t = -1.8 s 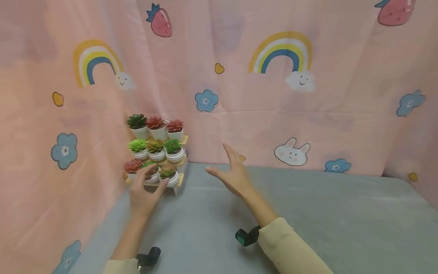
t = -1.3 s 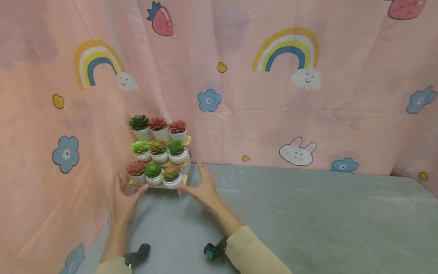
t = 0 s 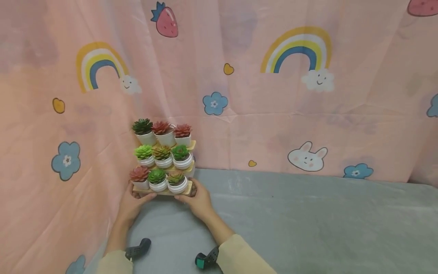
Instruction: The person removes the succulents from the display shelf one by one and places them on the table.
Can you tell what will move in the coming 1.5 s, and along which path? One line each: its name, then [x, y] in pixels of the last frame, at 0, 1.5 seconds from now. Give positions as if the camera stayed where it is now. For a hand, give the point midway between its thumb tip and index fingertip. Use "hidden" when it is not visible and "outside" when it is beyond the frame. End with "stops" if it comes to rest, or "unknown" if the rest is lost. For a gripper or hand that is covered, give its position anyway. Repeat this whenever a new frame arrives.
wooden tiered display shelf: [164, 170] [188, 169]
olive-orange succulent in round white pot: [177, 183] [205, 181]
green rosette succulent in round white pot: [157, 180] [184, 179]
red succulent in square white pot: [140, 178] [164, 177]
green leafy succulent in round white pot: [181, 157] [209, 153]
left hand: [156, 183] [176, 183]
right hand: [188, 186] [216, 185]

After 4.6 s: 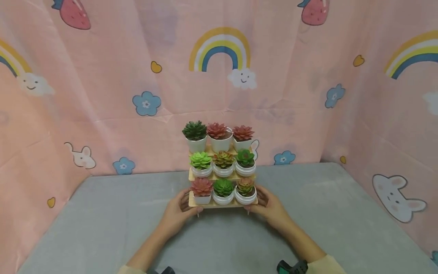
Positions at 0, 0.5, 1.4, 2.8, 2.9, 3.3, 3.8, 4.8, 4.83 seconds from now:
olive-orange succulent in round white pot: [246, 192] [246, 191] [246, 191] [268, 173] [272, 168] [281, 158] [284, 168] stops
right hand: [255, 193] [259, 189] [251, 187] [273, 173] [277, 169] [286, 158] [288, 164] stops

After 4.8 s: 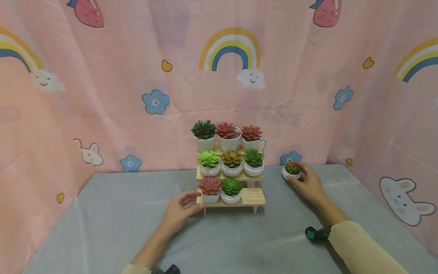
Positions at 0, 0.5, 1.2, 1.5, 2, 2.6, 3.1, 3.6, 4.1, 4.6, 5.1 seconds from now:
green rosette succulent in round white pot: [231, 191] [231, 191] [231, 191] [231, 191] [232, 191] [231, 191] [235, 187] [250, 174] [287, 155] [304, 158] [313, 160]
right hand: [295, 167] [297, 149] [254, 174] [243, 182] [237, 188] [234, 190] [238, 185] [254, 173] [290, 155] [306, 154] [315, 156]

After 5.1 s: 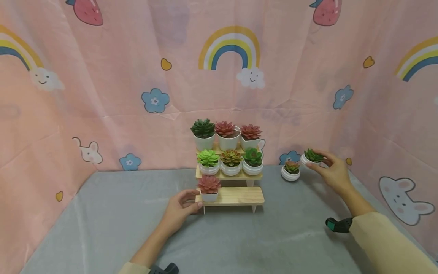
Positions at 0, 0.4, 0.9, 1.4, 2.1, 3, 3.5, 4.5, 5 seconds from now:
green rosette succulent in round white pot: [312, 159] [312, 169] stops
red succulent in square white pot: [209, 188] [209, 188] [209, 188] [209, 188] [209, 188] [209, 188] [209, 188] [209, 188] [212, 179]
right hand: [315, 156] [315, 167] [313, 169] [308, 151] [251, 166] [217, 182] [212, 189] [211, 190] [215, 181]

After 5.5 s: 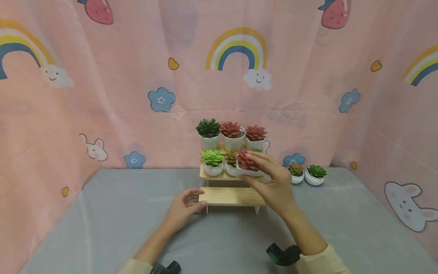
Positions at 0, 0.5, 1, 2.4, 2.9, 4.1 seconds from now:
red succulent in square white pot: [248, 164] [299, 157] [335, 168] [337, 174] stops
right hand: [250, 167] [301, 158] [334, 167] [340, 172] [339, 173] [287, 151]

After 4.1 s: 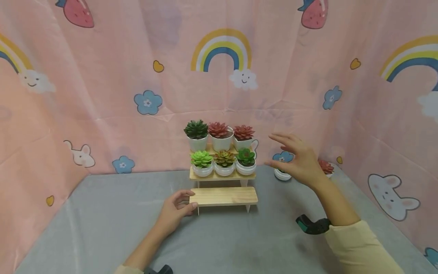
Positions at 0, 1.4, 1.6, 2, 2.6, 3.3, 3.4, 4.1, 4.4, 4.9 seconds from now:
green leafy succulent in round white pot: [246, 162] [246, 162] [246, 162] [247, 162] [276, 169] [287, 180] [287, 180] [288, 183] [288, 185] hidden
right hand: [274, 149] [248, 162] [248, 162] [250, 162] [279, 168] [290, 178] [290, 179] [292, 181] [294, 168] [257, 160]

